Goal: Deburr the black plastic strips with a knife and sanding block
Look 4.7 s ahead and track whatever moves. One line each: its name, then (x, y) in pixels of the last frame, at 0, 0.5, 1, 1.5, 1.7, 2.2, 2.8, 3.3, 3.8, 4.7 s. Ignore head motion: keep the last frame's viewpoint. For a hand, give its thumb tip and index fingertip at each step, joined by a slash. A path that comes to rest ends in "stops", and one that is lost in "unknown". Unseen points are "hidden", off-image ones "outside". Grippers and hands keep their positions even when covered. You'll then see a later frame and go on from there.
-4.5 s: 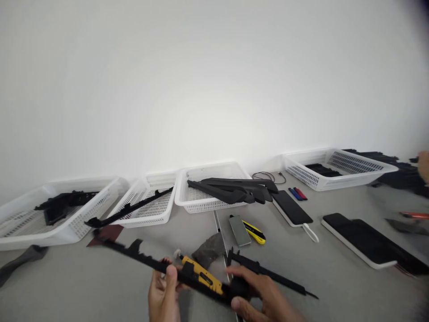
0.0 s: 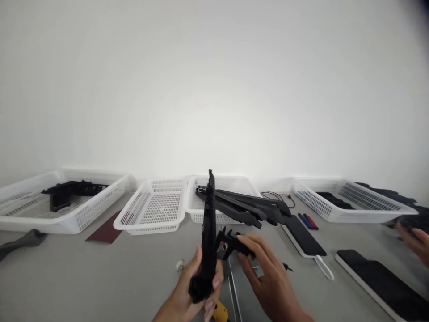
black plastic strip: (209, 234) (211, 240) (211, 242) (208, 245) (205, 244) (207, 248) (205, 248) (204, 248) (216, 258) (222, 258)
black caliper: (243, 248) (240, 245) (237, 247) (236, 249) (233, 249) (231, 253) (230, 255) (230, 254) (233, 229) (236, 222)
left hand: (203, 243)/(219, 283) (205, 247)/(217, 293) (207, 254)/(219, 299) (191, 253)/(214, 301) (189, 253)/(212, 299) (192, 261)/(216, 301) (193, 263)/(219, 296) (193, 260)/(230, 264) (222, 301)/(243, 263) outside/(253, 288)
right hand: (244, 253)/(237, 240) (241, 250)/(227, 240) (245, 255)/(223, 247) (247, 260)/(217, 252) (243, 261)/(216, 250) (240, 261)/(218, 255) (236, 264)/(216, 258) (239, 265)/(213, 255) (248, 239)/(223, 226) (250, 230)/(229, 220)

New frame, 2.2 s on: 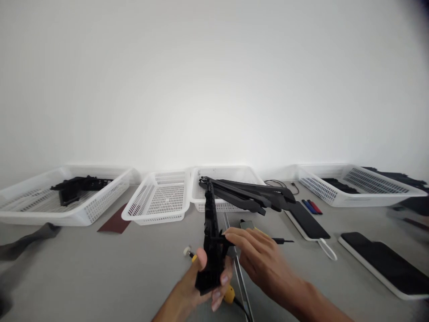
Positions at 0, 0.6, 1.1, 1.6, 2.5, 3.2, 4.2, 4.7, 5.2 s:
black plastic strip: (212, 235) (210, 236) (209, 235) (221, 244) (227, 244) (223, 244) (225, 245) (227, 246) (221, 240)
black caliper: (236, 239) (235, 241) (235, 240) (237, 217) (240, 210) (242, 213) (239, 218) (241, 219) (246, 214)
left hand: (199, 248)/(222, 282) (200, 249)/(225, 278) (198, 247)/(235, 249) (229, 283)/(248, 247) (227, 305)/(258, 270) (227, 302)/(258, 269) (227, 298)/(260, 271) (228, 300)/(259, 276) unknown
right hand: (245, 246)/(223, 241) (241, 249)/(221, 244) (244, 249)/(218, 241) (252, 225)/(227, 214) (254, 217)/(233, 208) (256, 220)/(233, 209) (246, 223)/(230, 216) (240, 223)/(233, 216) (244, 213)/(236, 205)

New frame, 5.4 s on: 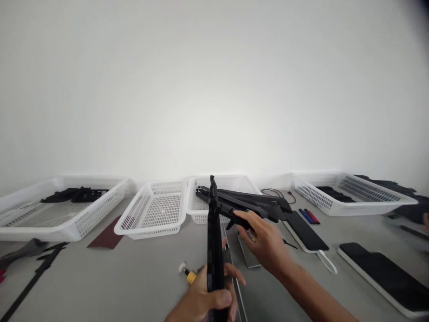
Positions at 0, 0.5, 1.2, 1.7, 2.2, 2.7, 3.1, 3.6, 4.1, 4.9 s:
black plastic strip: (214, 252) (213, 271) (216, 297) (220, 297) stops
black caliper: (243, 223) (241, 251) (234, 284) (236, 267) (235, 270) (239, 266) (239, 263) (237, 261) (237, 259) (238, 255)
left hand: (227, 291)/(229, 242) (206, 289)/(229, 250) (216, 250)/(224, 250) (216, 250)/(219, 238) (216, 252)/(218, 236) (216, 252)/(218, 236) (217, 252)/(220, 238) (215, 252)/(218, 239) (213, 250)/(218, 241) (217, 255)/(216, 235)
right hand: (240, 227)/(231, 217) (242, 254)/(229, 244) (234, 288)/(221, 276) (249, 270)/(229, 261) (257, 274)/(229, 261) (250, 271)/(240, 263) (249, 267)/(240, 261) (247, 263)/(238, 259) (246, 261)/(238, 257) (247, 258)/(239, 253)

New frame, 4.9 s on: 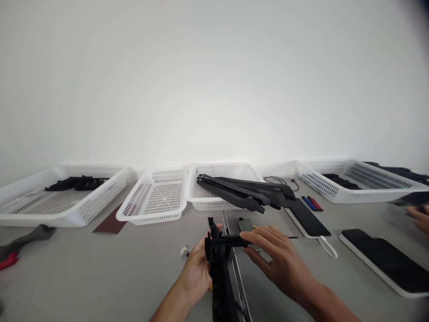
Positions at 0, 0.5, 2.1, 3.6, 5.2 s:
black plastic strip: (221, 280) (220, 280) (227, 254) (177, 250) (208, 237)
black caliper: (239, 241) (239, 241) (252, 268) stops
yellow and black utility knife: (255, 227) (255, 227) (255, 227) (278, 237) (252, 248)
left hand: (217, 241)/(217, 222) (217, 240)/(217, 224) (208, 232)/(209, 221) (168, 213)/(194, 223) (201, 240)/(198, 219)
right hand: (247, 245)/(239, 240) (245, 244)/(238, 239) (280, 292)/(260, 277) (277, 237)/(277, 235) (252, 255)/(239, 261)

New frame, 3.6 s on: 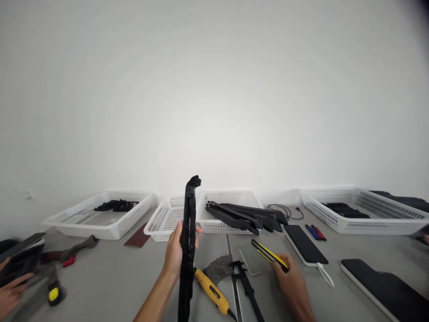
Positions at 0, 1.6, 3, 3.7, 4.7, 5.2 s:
black plastic strip: (188, 246) (209, 243) (208, 239) (218, 234) (214, 218) (209, 217)
yellow and black utility knife: (269, 255) (234, 246) (229, 259) (236, 251) (240, 250) (238, 246)
left hand: (185, 221)/(200, 231) (204, 243)/(203, 231) (203, 234)/(207, 231) (216, 263)/(215, 260) (209, 235)/(213, 244) (209, 236)/(213, 241)
right hand: (275, 260)/(276, 259) (239, 259)/(233, 268) (233, 269)/(238, 277) (236, 259)/(239, 265) (242, 260)/(249, 269) (240, 254)/(244, 262)

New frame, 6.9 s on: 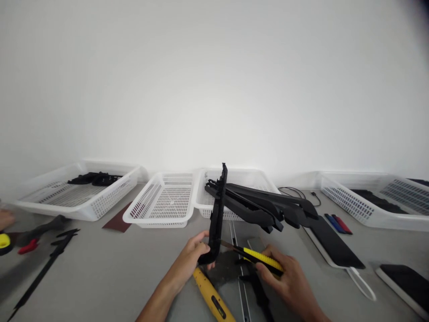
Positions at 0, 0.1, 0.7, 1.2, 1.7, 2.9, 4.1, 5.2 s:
black plastic strip: (217, 216) (217, 215) (217, 216) (218, 216) (219, 224) (218, 244) (217, 247) (217, 250)
yellow and black utility knife: (257, 259) (257, 258) (250, 261) (253, 259) (255, 258) (255, 269) (257, 260) (257, 260)
left hand: (211, 246)/(218, 238) (211, 246)/(216, 236) (218, 237)/(221, 236) (221, 238)/(223, 237) (221, 243)/(221, 237) (226, 265)/(219, 235) (222, 247)/(215, 233) (217, 243)/(216, 235)
right hand: (254, 261)/(260, 268) (254, 262)/(259, 268) (247, 266)/(238, 255) (247, 264)/(239, 251) (251, 262)/(242, 254) (252, 275)/(242, 264) (253, 264)/(244, 257) (251, 262)/(243, 256)

